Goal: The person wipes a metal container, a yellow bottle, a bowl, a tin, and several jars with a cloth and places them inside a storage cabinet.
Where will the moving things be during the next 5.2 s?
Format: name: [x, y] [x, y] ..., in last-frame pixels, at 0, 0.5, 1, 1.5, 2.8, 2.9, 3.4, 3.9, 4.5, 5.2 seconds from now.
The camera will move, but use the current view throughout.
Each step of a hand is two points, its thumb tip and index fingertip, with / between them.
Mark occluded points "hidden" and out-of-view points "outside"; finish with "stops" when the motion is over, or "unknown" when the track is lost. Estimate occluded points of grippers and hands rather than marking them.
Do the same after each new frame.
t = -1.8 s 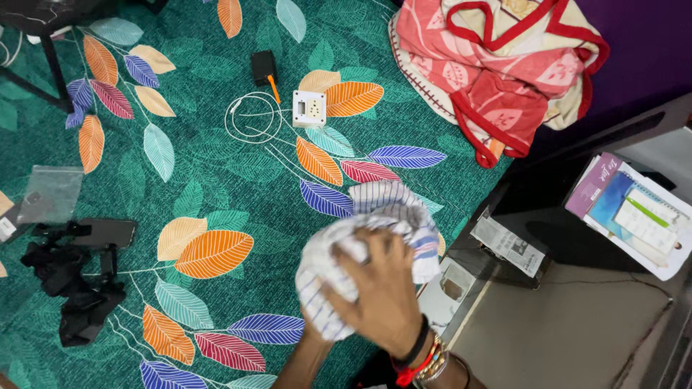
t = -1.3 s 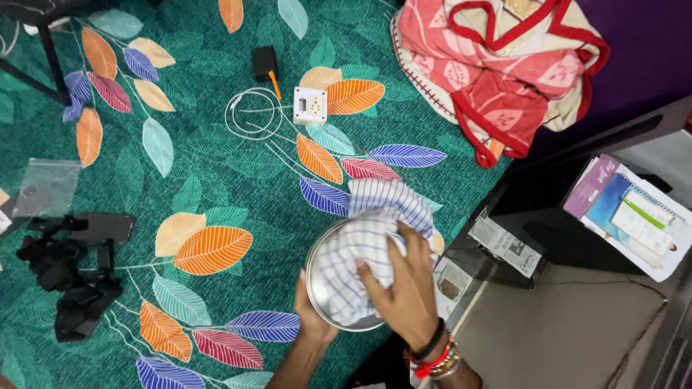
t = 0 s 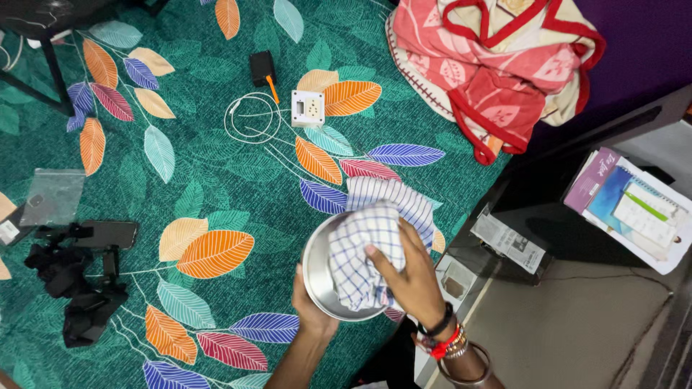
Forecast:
round steel container with lid: [348, 268] [348, 268] [351, 278] [357, 291] [376, 267] [374, 270] [364, 277] [365, 310] [358, 274] [322, 251]
white and blue checked cloth: [376, 243] [387, 264] [405, 240] [398, 251] [423, 252] [420, 257] [408, 246] [393, 255] [396, 218] [407, 180]
left hand: [298, 265]/[329, 244] [293, 268]/[328, 245] [294, 271]/[328, 251] [301, 272]/[334, 260] [346, 273]/[331, 232] [356, 290]/[330, 233] [342, 264]/[327, 234] [352, 316]/[341, 242] [339, 273]/[321, 238] [305, 252]/[290, 229]
right hand: [371, 252]/[380, 228] [389, 281]/[393, 263] [405, 264]/[385, 258] [415, 263]/[404, 245] [422, 264]/[406, 252] [425, 262]/[407, 253] [407, 266]/[389, 255] [400, 271]/[388, 248] [370, 286]/[356, 269] [421, 170]/[420, 152]

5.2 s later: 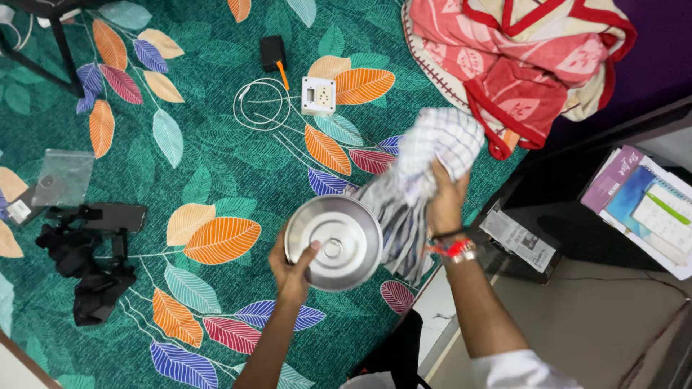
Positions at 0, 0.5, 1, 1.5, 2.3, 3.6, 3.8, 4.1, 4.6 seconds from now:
round steel container with lid: [333, 244] [306, 228] [299, 229] [282, 233] stops
white and blue checked cloth: [424, 173] [381, 188] [381, 188] [381, 188] hidden hidden hidden hidden hidden
left hand: [316, 244]/[300, 220] [291, 232]/[276, 218] [279, 238]/[269, 224] [301, 254]/[315, 220] unknown
right hand: [438, 162]/[437, 142] [338, 212]/[340, 205] [326, 214]/[324, 203] [421, 239]/[405, 219] unknown

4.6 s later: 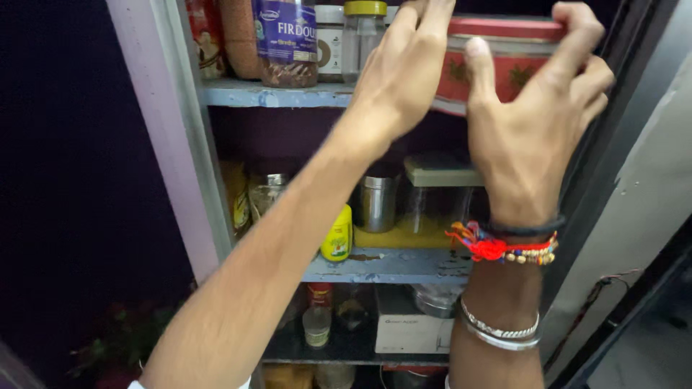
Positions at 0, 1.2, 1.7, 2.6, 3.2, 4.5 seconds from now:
round pink tin with palm tree lid: [500, 67] outside hidden hidden hidden hidden
left hand: outside/[443, 5] outside unknown
right hand: [467, 61]/[559, 15] outside outside outside unknown

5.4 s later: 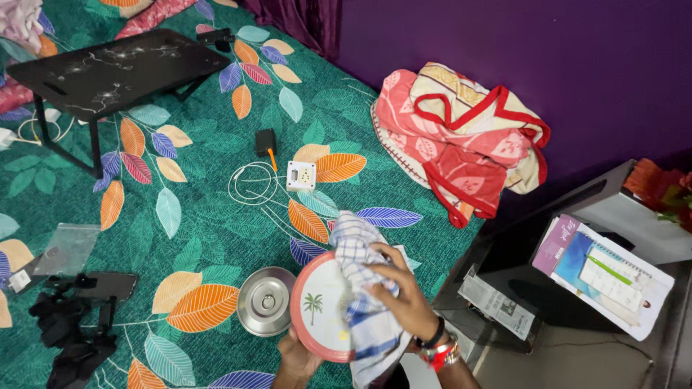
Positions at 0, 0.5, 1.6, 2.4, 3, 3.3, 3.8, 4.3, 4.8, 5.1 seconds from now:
white and blue checked cloth: [370, 292] [365, 312] [376, 307] [383, 320] [403, 320] [413, 323] [406, 318] [409, 296] [407, 300] [406, 306]
round pink tin with palm tree lid: [338, 307] [333, 273] [346, 279] [350, 302] [358, 323] [367, 313] [360, 308] [363, 285] [360, 295] [361, 318]
left hand: [290, 327]/[319, 296] [289, 315]/[308, 283] [328, 293]/[311, 264] [335, 314]/[309, 288] [341, 326]/[324, 276] [317, 309]/[307, 274] [343, 318]/[316, 278] [326, 281]/[306, 245] [344, 303]/[321, 257] [341, 304]/[326, 252]
right hand: [371, 291]/[365, 269] [378, 309]/[382, 287] [385, 289]/[386, 275] [397, 305]/[397, 292] [400, 298]/[396, 283] [415, 298]/[414, 282] [409, 295]/[403, 277] [411, 266]/[405, 257] [406, 277]/[400, 261] [391, 284]/[383, 267]

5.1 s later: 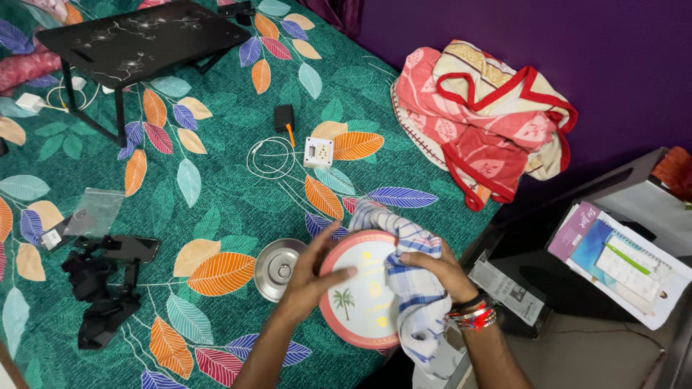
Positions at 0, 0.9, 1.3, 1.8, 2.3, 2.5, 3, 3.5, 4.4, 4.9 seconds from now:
white and blue checked cloth: [417, 279] [414, 282] [398, 269] [416, 264] [411, 244] [413, 263] [426, 242] [395, 220] [396, 226] [396, 226]
round pink tin with palm tree lid: [372, 289] [367, 299] [359, 250] [369, 285] [363, 267] [356, 266] [344, 273] [335, 287] [340, 312] [333, 305]
left hand: [353, 274]/[339, 225] [352, 294]/[346, 244] [345, 273]/[318, 253] [338, 275]/[338, 248] [327, 262]/[324, 243] [320, 264]/[318, 246] [309, 273]/[313, 259] [305, 290]/[304, 275] [313, 322]/[310, 310] [346, 275]/[361, 257]
right hand: [403, 257]/[395, 241] [397, 265]/[388, 245] [407, 243]/[405, 237] [412, 238]/[404, 230] [361, 265]/[352, 252] [363, 269]/[355, 255] [435, 229]/[443, 216] [390, 243]/[389, 234] [369, 290]/[363, 284] [455, 267]/[432, 246]

